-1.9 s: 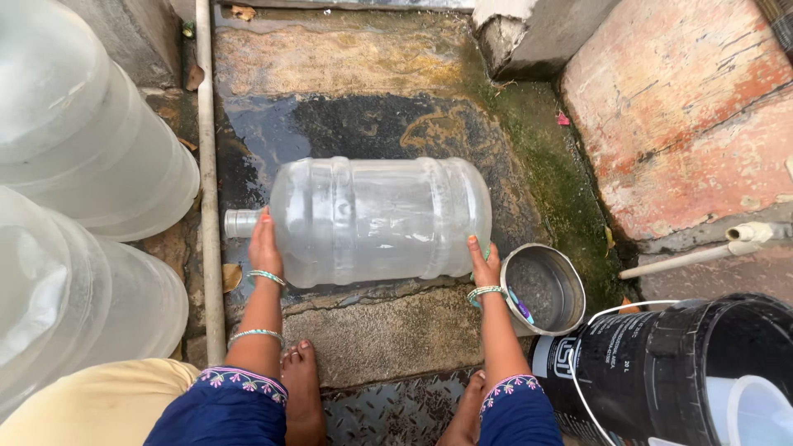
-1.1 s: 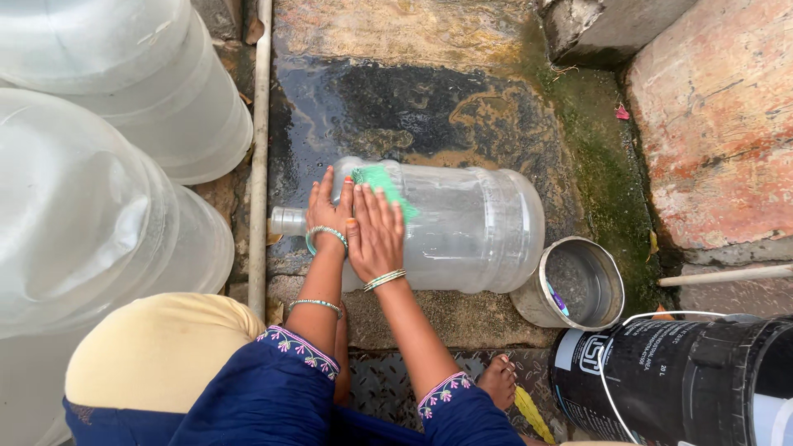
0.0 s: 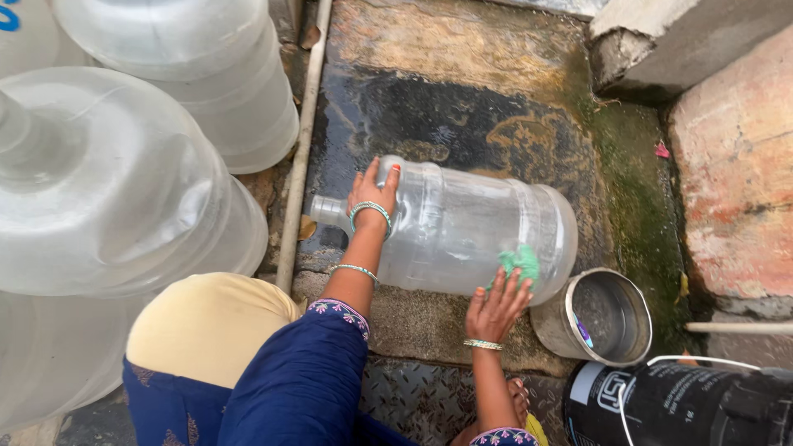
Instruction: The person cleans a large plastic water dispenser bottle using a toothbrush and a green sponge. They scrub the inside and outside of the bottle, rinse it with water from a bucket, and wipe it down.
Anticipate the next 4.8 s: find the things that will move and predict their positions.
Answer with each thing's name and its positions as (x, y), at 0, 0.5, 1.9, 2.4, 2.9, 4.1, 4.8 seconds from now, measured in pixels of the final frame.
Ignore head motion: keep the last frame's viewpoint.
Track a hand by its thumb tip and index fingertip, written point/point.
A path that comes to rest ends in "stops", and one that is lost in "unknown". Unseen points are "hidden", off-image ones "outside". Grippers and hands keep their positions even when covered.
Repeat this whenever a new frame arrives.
large clear plastic water bottle: (461, 233) (454, 226) (538, 182) (572, 216) (577, 211) (581, 220) (577, 230)
green sponge scrub pad: (518, 265) (396, 280) (475, 300) stops
handful of dark gravel: hidden hidden hidden hidden (605, 307) hidden (650, 328)
left hand: (399, 167)/(375, 155) (391, 162)/(369, 154) (564, 191)/(560, 143) (631, 266)/(653, 211) (651, 252)/(672, 199) (652, 279)/(681, 230) (673, 291)/(706, 246)
right hand: (472, 286)/(495, 262) (383, 313)/(389, 287) (544, 319)/(546, 312) (554, 298)/(544, 302) (630, 287)/(610, 283) (617, 304)/(615, 286) (681, 320)/(689, 311)

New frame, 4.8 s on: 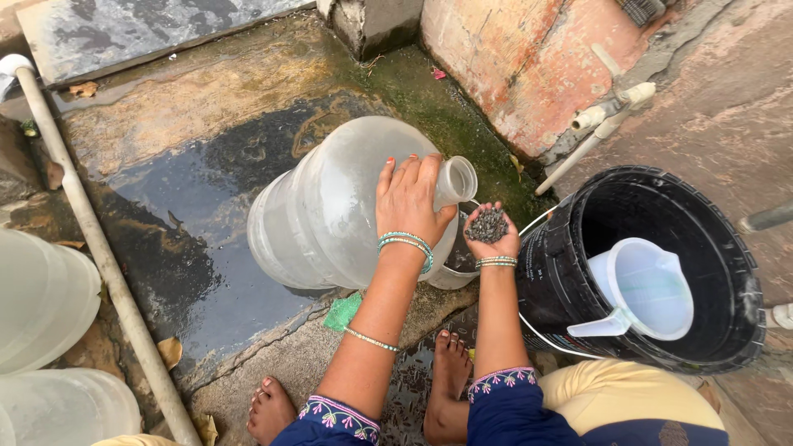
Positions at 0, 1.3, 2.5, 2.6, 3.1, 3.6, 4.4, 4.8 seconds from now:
large clear plastic water bottle: (347, 208) (368, 215) (361, 217) (356, 214) (304, 178) (279, 187) (320, 192) (324, 186)
handful of dark gravel: (488, 225) (538, 185) (532, 194) (523, 201) hidden hidden hidden hidden
left hand: (447, 203)/(437, 158) (477, 199)/(477, 169) (479, 212)/(473, 170) (468, 208)/(460, 164) (365, 164)/(333, 118) (336, 166)/(292, 120) (415, 183)/(388, 130) (423, 179)/(400, 127)
right hand: (504, 204)/(501, 195) (576, 166)/(552, 160) (541, 173)/(542, 167) (529, 185)/(529, 179) (439, 245)/(446, 220) (425, 245)/(426, 236) (452, 263)/(456, 258) (426, 267)/(436, 257)

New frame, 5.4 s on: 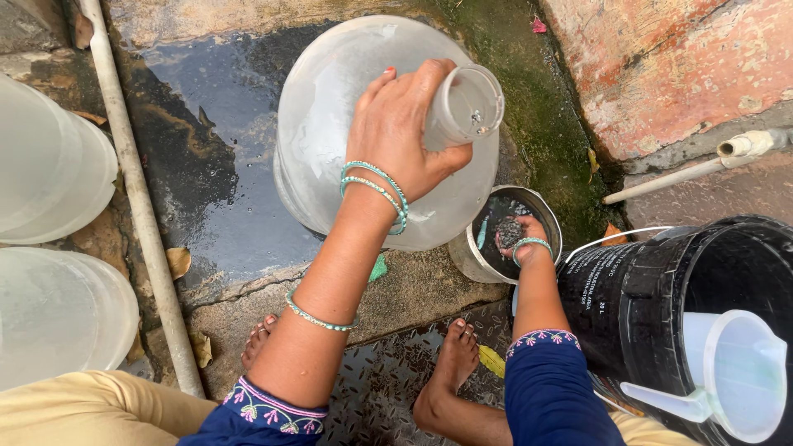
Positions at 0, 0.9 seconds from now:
large clear plastic water bottle: (378, 136) (362, 142)
handful of dark gravel: (509, 233) (524, 226)
left hand: (463, 146)/(451, 70) (431, 141)/(404, 67)
right hand: (512, 210)/(506, 210) (537, 202)/(537, 201)

